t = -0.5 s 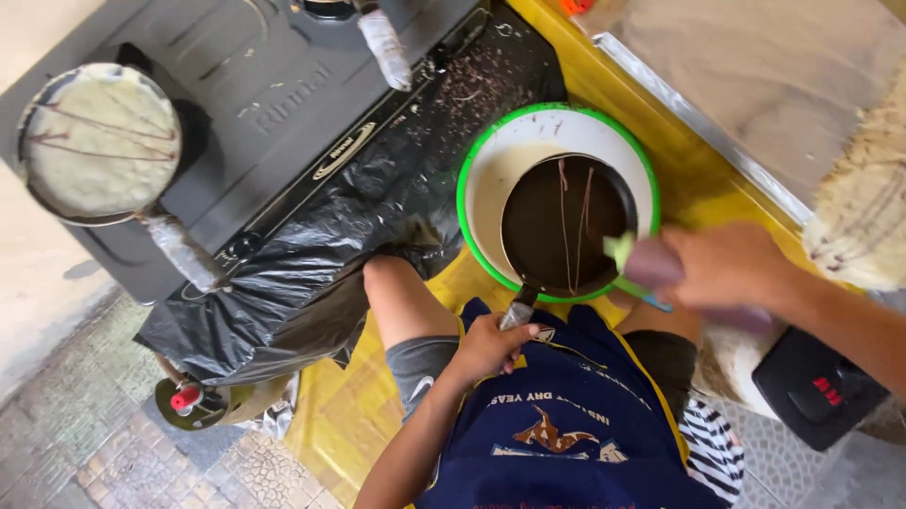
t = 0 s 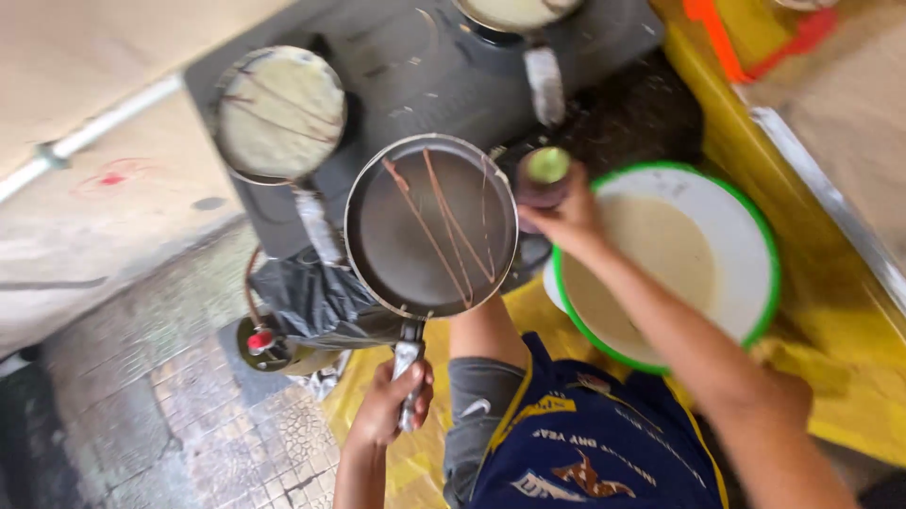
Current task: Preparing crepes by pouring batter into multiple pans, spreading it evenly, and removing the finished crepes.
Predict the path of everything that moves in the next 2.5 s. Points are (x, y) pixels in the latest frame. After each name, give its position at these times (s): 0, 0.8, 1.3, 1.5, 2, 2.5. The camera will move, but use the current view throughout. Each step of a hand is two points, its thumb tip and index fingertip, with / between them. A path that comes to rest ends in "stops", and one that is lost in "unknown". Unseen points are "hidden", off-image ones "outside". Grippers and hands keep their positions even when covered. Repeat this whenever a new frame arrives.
black frying pan with chocolate drizzle: (430, 226) (684, 282) (675, 260) (645, 252) (640, 251) (661, 244)
pink squeeze bottle with green cap: (544, 181) (491, 166) stops
metal ladle with green handle: (724, 367) (724, 367) (724, 367) (684, 341) (757, 338) (751, 304)
left hand: (422, 367)/(430, 380) (601, 386)/(573, 402) (607, 348)/(577, 351) (578, 336)/(542, 339) (560, 309)/(531, 302) (601, 306)/(576, 320)
right hand: (523, 209)/(556, 167) (877, 394)/(877, 391) (769, 425)/(786, 432) (721, 344)/(717, 363) (826, 397)/(824, 372) (819, 388)/(830, 358)

